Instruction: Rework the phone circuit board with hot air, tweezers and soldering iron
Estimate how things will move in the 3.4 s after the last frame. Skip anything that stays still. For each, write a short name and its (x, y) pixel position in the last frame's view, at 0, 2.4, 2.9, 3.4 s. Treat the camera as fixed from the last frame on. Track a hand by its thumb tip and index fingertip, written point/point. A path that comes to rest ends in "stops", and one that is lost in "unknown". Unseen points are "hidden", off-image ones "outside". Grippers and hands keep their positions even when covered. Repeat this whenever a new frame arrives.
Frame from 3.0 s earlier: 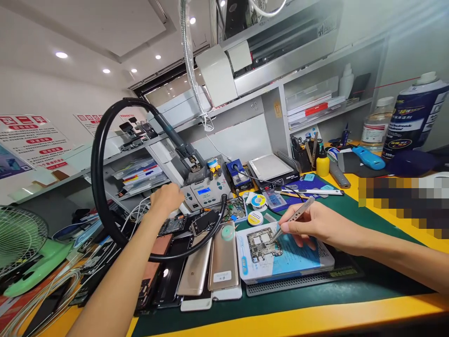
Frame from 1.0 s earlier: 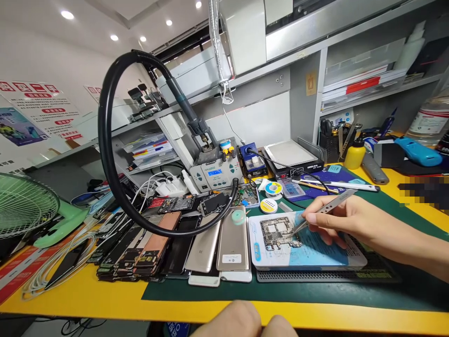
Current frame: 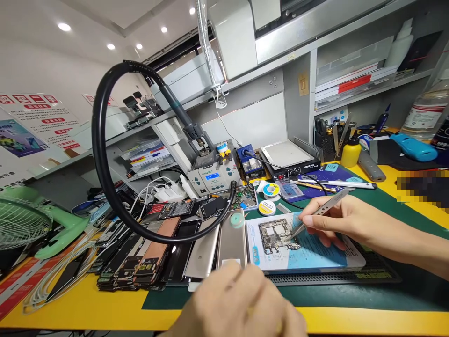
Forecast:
metal tweezers: (321, 211) (319, 201) (275, 175) (307, 203)
hot air gun handpiece with teal ring: (180, 113) hidden (56, 154) (154, 170)
right hand: (298, 226)/(310, 230) (299, 198)/(321, 220) (250, 189)/(268, 197) (299, 215)/(297, 206)

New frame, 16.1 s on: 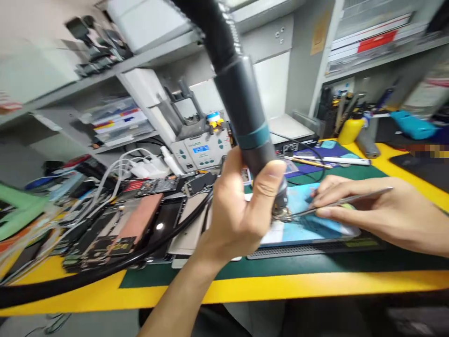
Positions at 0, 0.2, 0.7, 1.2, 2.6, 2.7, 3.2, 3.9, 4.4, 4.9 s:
left hand: (284, 164)/(272, 166) (283, 166)/(274, 159) (278, 164)/(269, 163) (282, 170)/(272, 159) (284, 175)/(273, 147) (285, 176)/(273, 145) (285, 172)/(271, 161) (288, 173)/(273, 158) (285, 174)/(273, 152) (286, 174)/(273, 158)

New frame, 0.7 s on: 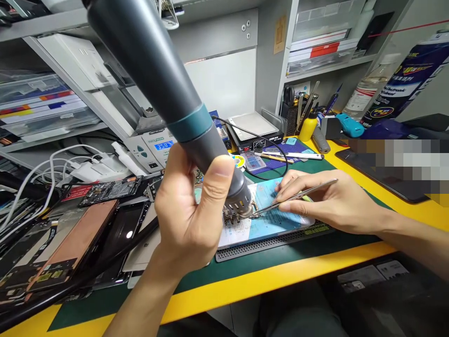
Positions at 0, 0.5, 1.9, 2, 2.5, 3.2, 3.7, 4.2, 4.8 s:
hot air gun handpiece with teal ring: (191, 124) (194, 126) (196, 133) stops
left hand: (231, 160)/(226, 159) (235, 167)/(229, 155) (238, 173)/(228, 140) (239, 174)/(228, 139) (238, 170)/(228, 158) (241, 171)/(229, 154) (238, 172)/(228, 147) (240, 172)/(229, 154) (241, 171)/(230, 141)

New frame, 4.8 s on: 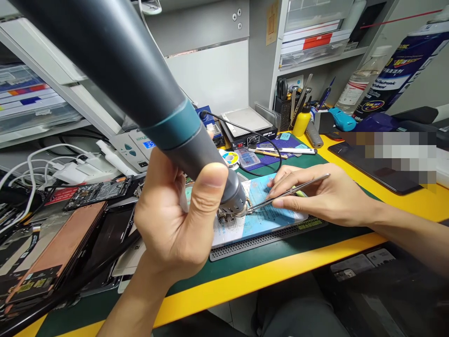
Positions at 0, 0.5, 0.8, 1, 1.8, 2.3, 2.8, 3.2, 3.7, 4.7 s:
hot air gun handpiece with teal ring: (173, 125) (175, 128) (170, 124) (167, 123) (169, 124) (165, 124) (166, 128) (145, 137) (152, 138) (124, 131)
left hand: (229, 168)/(217, 135) (231, 170)/(219, 142) (228, 172)/(216, 140) (223, 168)/(212, 133) (224, 172)/(213, 133) (218, 172)/(210, 135) (218, 177)/(213, 136) (206, 180)/(189, 142) (211, 180)/(194, 139) (201, 174)/(189, 140)

